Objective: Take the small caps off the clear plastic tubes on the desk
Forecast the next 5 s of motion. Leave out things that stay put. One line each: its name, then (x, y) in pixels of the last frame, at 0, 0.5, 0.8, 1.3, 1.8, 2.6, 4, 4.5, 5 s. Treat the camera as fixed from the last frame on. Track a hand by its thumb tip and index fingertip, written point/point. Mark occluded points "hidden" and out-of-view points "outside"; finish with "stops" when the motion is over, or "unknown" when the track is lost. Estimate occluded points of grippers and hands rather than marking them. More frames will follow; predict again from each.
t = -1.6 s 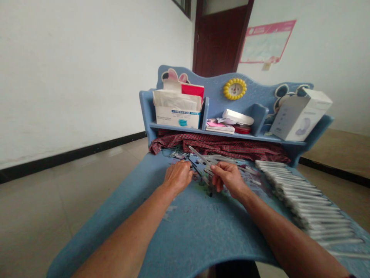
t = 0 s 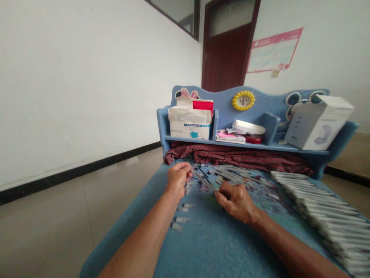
clear plastic pen tube: (205, 184) (206, 183) (207, 182) (208, 180) (212, 177) (216, 175) (289, 170) (286, 170) hidden
left hand: (191, 167)/(190, 165) (193, 166)/(191, 167) (194, 169)/(195, 167) (200, 170)/(197, 171) (205, 168)/(200, 169) (212, 170)/(209, 172) (218, 178)/(215, 181) stops
right hand: (218, 194)/(223, 202) (217, 194)/(221, 200) (218, 192)/(220, 195) (218, 190)/(221, 193) (222, 187)/(223, 187) (225, 184)/(221, 182) (307, 178)/(296, 176) (311, 177)/(299, 177) (275, 177)/(272, 178)

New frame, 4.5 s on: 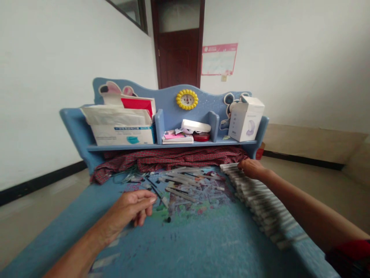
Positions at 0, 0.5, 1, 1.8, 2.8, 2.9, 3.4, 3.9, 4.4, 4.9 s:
clear plastic pen tube: hidden hidden hidden (133, 190) (135, 191) (136, 190) (129, 190) (130, 191) (128, 190) (119, 187)
left hand: (157, 198)/(157, 201) (155, 197)/(154, 201) (151, 196)/(150, 200) (143, 189)/(142, 193) (146, 192)/(144, 196) (147, 191)/(144, 196) (141, 190)/(139, 194) (141, 189)/(138, 196) (140, 188)/(139, 193) (127, 182)/(127, 185)
right hand: (247, 169)/(241, 170) (220, 176)/(219, 177) (188, 185)/(188, 182) (174, 207)/(178, 207) (191, 201)/(192, 207) (192, 202)/(193, 207) (185, 215)/(182, 221) (184, 217)/(181, 223) (177, 202)/(179, 202) (145, 196)/(150, 194)

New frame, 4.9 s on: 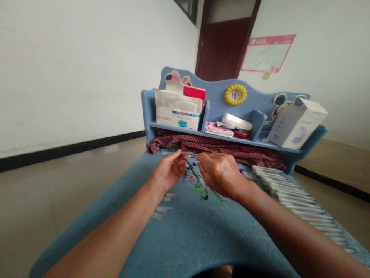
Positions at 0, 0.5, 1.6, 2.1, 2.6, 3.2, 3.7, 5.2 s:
clear plastic pen tube: (179, 154) (176, 152) (184, 157) (186, 159) (189, 161) stops
left hand: (181, 152)/(183, 154) (179, 151)/(179, 153) (190, 157)/(192, 160) (192, 160)/(194, 163) (195, 163)/(196, 165) (197, 163)/(197, 164) stops
right hand: (201, 165)/(201, 166) (207, 193)/(204, 196) (205, 166)/(203, 163) (208, 169)/(204, 169) (209, 172)/(206, 174) (209, 173)/(206, 175) (210, 170)/(207, 180) (208, 173)/(204, 185)

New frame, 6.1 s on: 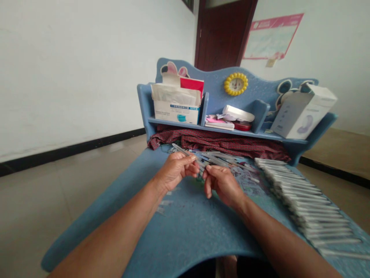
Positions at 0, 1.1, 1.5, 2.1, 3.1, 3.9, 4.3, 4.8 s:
clear plastic pen tube: (188, 155) (173, 147) (168, 146) (166, 145) (184, 154) (186, 157) stops
thin dark pen refill: hidden (191, 167) (191, 167) (185, 162) (201, 158) stops
left hand: (196, 159)/(197, 162) (176, 145)/(175, 147) (172, 143)/(173, 146) (169, 142)/(170, 145) (191, 154)/(194, 158) (194, 156)/(196, 160) stops
right hand: (207, 167)/(204, 179) (201, 188)/(208, 195) (198, 195)/(209, 199) (187, 170)/(186, 168) (211, 162)/(210, 160) (210, 164)/(211, 162) stops

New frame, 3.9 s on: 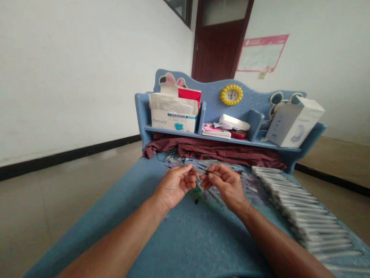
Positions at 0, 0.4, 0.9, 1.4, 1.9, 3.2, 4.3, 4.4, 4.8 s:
left hand: (193, 166)/(195, 170) (193, 167)/(195, 171) (194, 167)/(195, 171) (194, 168)/(195, 171) (194, 168)/(196, 171) (194, 167)/(196, 171) (200, 170)/(199, 176) stops
right hand: (209, 175)/(210, 172) (209, 176)/(210, 174) (210, 177)/(210, 174) (210, 176)/(211, 174) (211, 177)/(211, 174) (210, 182)/(211, 178) (210, 182)/(212, 182) (211, 181)/(211, 181) (206, 186)/(205, 183)

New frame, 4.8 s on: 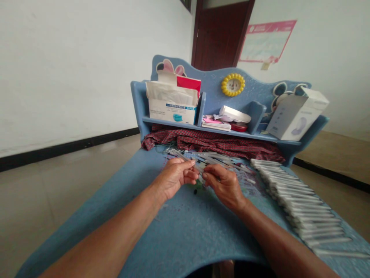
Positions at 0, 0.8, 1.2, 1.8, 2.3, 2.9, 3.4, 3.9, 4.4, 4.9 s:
clear plastic pen tube: (186, 161) (188, 160) (189, 160) (189, 159) (179, 164) (181, 159) (189, 161) (195, 165) (196, 166) (198, 166)
small black cap: hidden hidden hidden (192, 199) (192, 199) (161, 213) (209, 182) (213, 183) stops
left hand: (196, 163)/(195, 168) (198, 163)/(197, 165) (197, 162)/(196, 165) (197, 164)/(197, 166) (189, 163)/(190, 165) (189, 160)/(190, 161) (193, 160)/(195, 163) (195, 161)/(197, 164) (198, 164)/(200, 167) (201, 167)/(203, 170)
right hand: (204, 177)/(203, 174) (208, 169)/(206, 181) (207, 168)/(206, 179) (204, 171)/(206, 173) (170, 250)/(175, 240) (169, 239)/(169, 235) (214, 185)/(210, 181) (214, 186)/(216, 185) stops

